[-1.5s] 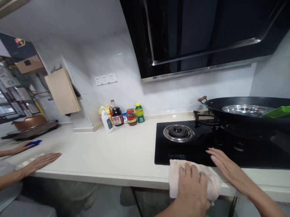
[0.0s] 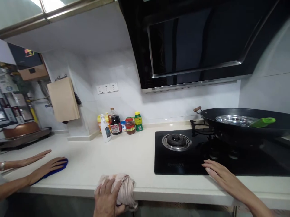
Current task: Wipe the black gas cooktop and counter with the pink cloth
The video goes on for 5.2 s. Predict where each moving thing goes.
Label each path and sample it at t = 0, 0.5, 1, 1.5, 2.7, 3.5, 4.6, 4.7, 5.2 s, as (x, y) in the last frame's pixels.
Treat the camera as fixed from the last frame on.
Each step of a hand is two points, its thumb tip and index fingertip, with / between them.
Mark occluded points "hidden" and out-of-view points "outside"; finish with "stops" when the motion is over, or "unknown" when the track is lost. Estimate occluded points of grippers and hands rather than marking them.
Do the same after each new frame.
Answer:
pink cloth with purple stripe: (118, 189) (194, 192) (194, 193) (122, 191) (131, 180) (134, 157) (134, 152) (138, 148) (148, 152)
left hand: (121, 200)/(121, 183) (203, 206)/(200, 185) (200, 207)/(199, 189) (124, 200)/(125, 183) (136, 163)/(132, 155) (143, 150)/(133, 145) (140, 145)/(134, 142) (143, 142)/(138, 139) (151, 145)/(152, 142)
right hand: (207, 171)/(202, 166) (208, 168)/(202, 166) (211, 171)/(203, 167) (210, 172)/(203, 167) (206, 174)/(201, 167) (205, 175)/(202, 167) (205, 179)/(202, 169) (205, 179)/(202, 169) (207, 181)/(203, 169)

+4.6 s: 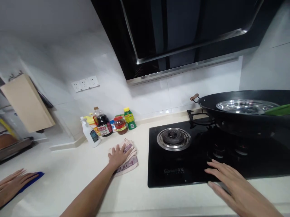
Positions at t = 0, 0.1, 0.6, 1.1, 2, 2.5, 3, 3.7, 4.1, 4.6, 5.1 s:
pink cloth with purple stripe: (125, 157) (130, 152) (140, 156) (150, 155) (158, 162) (159, 149) (162, 155) (195, 155) (195, 161) (166, 172) (199, 150)
left hand: (131, 149)/(124, 145) (135, 144)/(129, 140) (144, 148)/(145, 143) (158, 147)/(154, 141) (169, 157)/(166, 147) (164, 140)/(162, 135) (171, 149)/(166, 141) (211, 151)/(204, 141) (213, 160)/(205, 148) (180, 167)/(176, 154) (211, 143)/(204, 137)
right hand: (210, 187)/(204, 172) (210, 186)/(204, 173) (212, 189)/(206, 172) (213, 191)/(205, 173) (210, 187)/(204, 172) (210, 184)/(204, 172) (209, 183)/(204, 172) (214, 176)/(212, 165) (219, 171)/(214, 161) (219, 174)/(213, 162) (220, 172)/(215, 161)

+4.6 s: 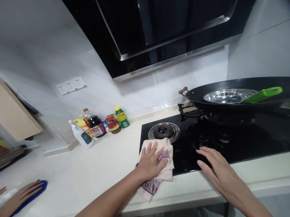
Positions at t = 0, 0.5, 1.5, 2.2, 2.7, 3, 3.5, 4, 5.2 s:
pink cloth with purple stripe: (155, 167) (187, 143) (186, 180) (186, 134) (186, 128) (186, 133) (178, 160) (156, 161) (147, 134)
left hand: (168, 161)/(165, 148) (196, 135)/(191, 130) (199, 187)/(200, 166) (188, 128)/(189, 124) (196, 123)/(188, 119) (195, 132)/(192, 127) (187, 154)/(186, 143) (163, 154)/(164, 143) (150, 129)/(147, 125)
right hand: (200, 164)/(197, 153) (201, 162)/(198, 152) (208, 158)/(203, 153) (201, 161)/(197, 154) (200, 161)/(197, 154) (201, 163)/(197, 155) (201, 162)/(199, 156) (201, 166)/(198, 157) (202, 173)/(199, 162)

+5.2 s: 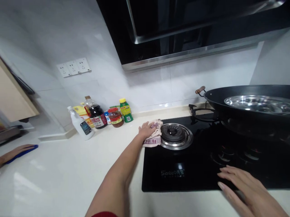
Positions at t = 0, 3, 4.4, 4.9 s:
pink cloth with purple stripe: (152, 133) (114, 161) (109, 216) outside
left hand: (156, 127)/(153, 123) (121, 153)/(117, 146) (118, 208)/(120, 188) outside

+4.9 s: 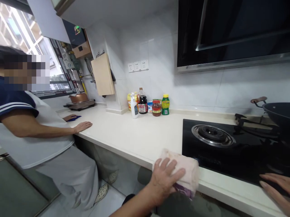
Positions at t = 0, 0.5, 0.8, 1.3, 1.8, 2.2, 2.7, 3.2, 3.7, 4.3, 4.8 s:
pink cloth with purple stripe: (178, 172) (129, 152) (134, 154) (197, 181) (217, 188) (186, 173) (287, 209) outside (235, 184) (207, 164) (195, 144)
left hand: (182, 189)/(184, 171) (125, 158)/(128, 146) (132, 161)/(133, 148) (198, 186)/(199, 171) (192, 181)/(197, 173) (171, 149)/(171, 147) (172, 151)/(171, 148) (173, 153)/(173, 150) (171, 153)/(172, 150) (172, 155)/(173, 150) (173, 155)/(173, 150)

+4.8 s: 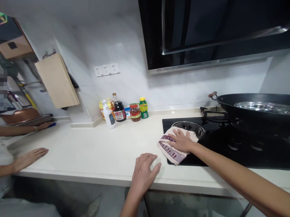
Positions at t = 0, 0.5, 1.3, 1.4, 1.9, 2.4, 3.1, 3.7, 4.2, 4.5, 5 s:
pink cloth with purple stripe: (177, 145) (159, 147) (185, 149) (191, 152) (205, 145) (205, 136) (247, 174) (252, 172) (249, 172) (216, 178) (161, 179)
left hand: (158, 164)/(158, 158) (155, 160)/(153, 149) (156, 161)/(155, 155) (156, 161)/(155, 155) (156, 162)/(155, 155) (156, 161)/(155, 154) (156, 161)/(155, 155) (156, 161)/(155, 155) (156, 161)/(155, 155) (157, 161)/(156, 155) (152, 157)/(153, 153)
right hand: (167, 142)/(168, 135) (153, 145)/(150, 139) (181, 142)/(181, 140) (188, 144)/(188, 143) (202, 139)/(202, 137) (199, 131)/(203, 130) (247, 167)/(238, 160) (244, 158)/(241, 150) (242, 161)/(243, 158) (211, 175)/(206, 165) (148, 186)/(144, 177)

